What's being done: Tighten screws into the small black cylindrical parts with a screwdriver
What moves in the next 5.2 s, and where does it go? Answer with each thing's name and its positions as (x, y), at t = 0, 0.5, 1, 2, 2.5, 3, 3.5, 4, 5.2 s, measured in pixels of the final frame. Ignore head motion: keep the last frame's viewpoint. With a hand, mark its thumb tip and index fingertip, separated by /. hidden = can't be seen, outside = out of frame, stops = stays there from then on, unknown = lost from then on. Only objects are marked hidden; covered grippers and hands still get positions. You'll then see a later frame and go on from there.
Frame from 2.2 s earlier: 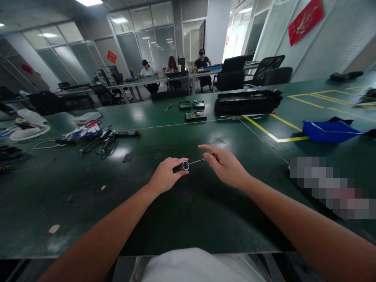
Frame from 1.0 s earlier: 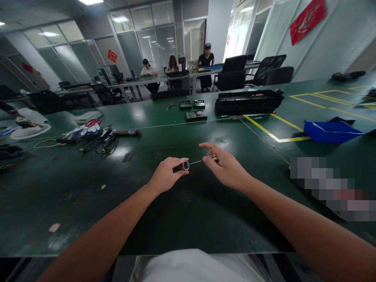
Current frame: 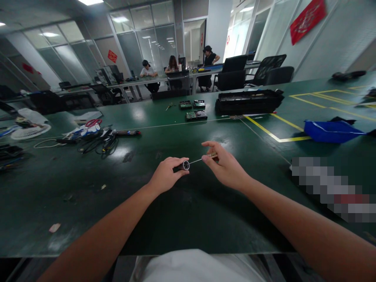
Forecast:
black cylindrical part with silver rim: (183, 166) (182, 167) (183, 166) (183, 166) (184, 165) (177, 157) (181, 171) (183, 172) (81, 163)
left hand: (187, 171)/(189, 159) (187, 172)/(189, 159) (187, 170)/(190, 158) (186, 171)/(190, 158) (186, 171)/(190, 158) (182, 159)/(183, 153) (188, 172)/(189, 168) (190, 175)/(189, 173) (79, 158)/(80, 154)
right hand: (204, 155)/(201, 145) (205, 154)/(199, 147) (208, 146)/(208, 150) (209, 149)/(208, 152) (210, 150)/(209, 153) (210, 150)/(209, 153) (208, 151)/(207, 154) (206, 152)/(205, 155) (204, 153)/(203, 158)

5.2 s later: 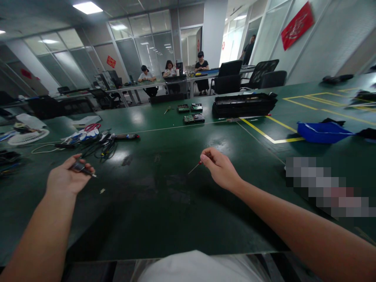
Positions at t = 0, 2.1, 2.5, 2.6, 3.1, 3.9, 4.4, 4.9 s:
black cylindrical part with silver rim: hidden hidden hidden hidden (92, 157) (179, 164) stops
right hand: (201, 155)/(201, 160) (198, 159)/(198, 161) (198, 159)/(198, 162) (197, 159)/(198, 162) (195, 162)/(196, 163) (203, 157)/(204, 159) (205, 153)/(204, 151) (199, 158)/(204, 162)

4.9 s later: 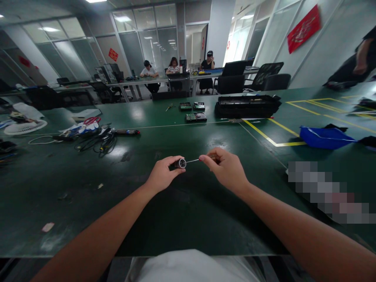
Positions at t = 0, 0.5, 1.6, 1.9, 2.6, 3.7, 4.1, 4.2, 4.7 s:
right hand: (200, 157)/(205, 161) (203, 156)/(199, 156) (202, 158)/(196, 155) (200, 162)/(198, 156) (211, 146)/(211, 152) (203, 157)/(200, 157) (204, 156)/(198, 150) (204, 158)/(198, 150) (202, 160)/(197, 152)

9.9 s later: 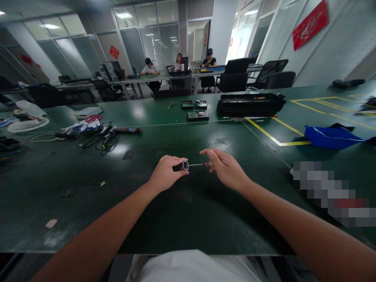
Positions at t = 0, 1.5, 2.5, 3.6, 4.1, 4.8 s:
small red-collared screwdriver: (204, 164) (205, 156) (205, 158) (204, 159) (208, 158) (208, 157)
left hand: (187, 172)/(189, 161) (188, 172)/(190, 160) (188, 172)/(190, 160) (188, 173)/(190, 161) (189, 172)/(190, 161) (193, 169)/(188, 170)
right hand: (207, 153)/(199, 154) (212, 145)/(211, 151) (210, 149)/(208, 154) (209, 153)/(207, 156) (211, 150)/(210, 155) (212, 151)/(210, 154)

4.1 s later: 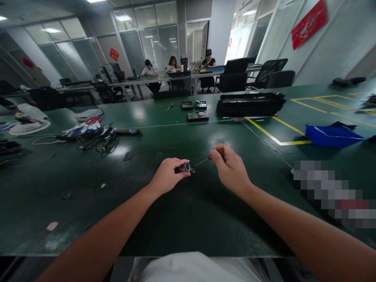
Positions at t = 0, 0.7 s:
left hand: (189, 173)/(190, 162) (193, 170)/(189, 171)

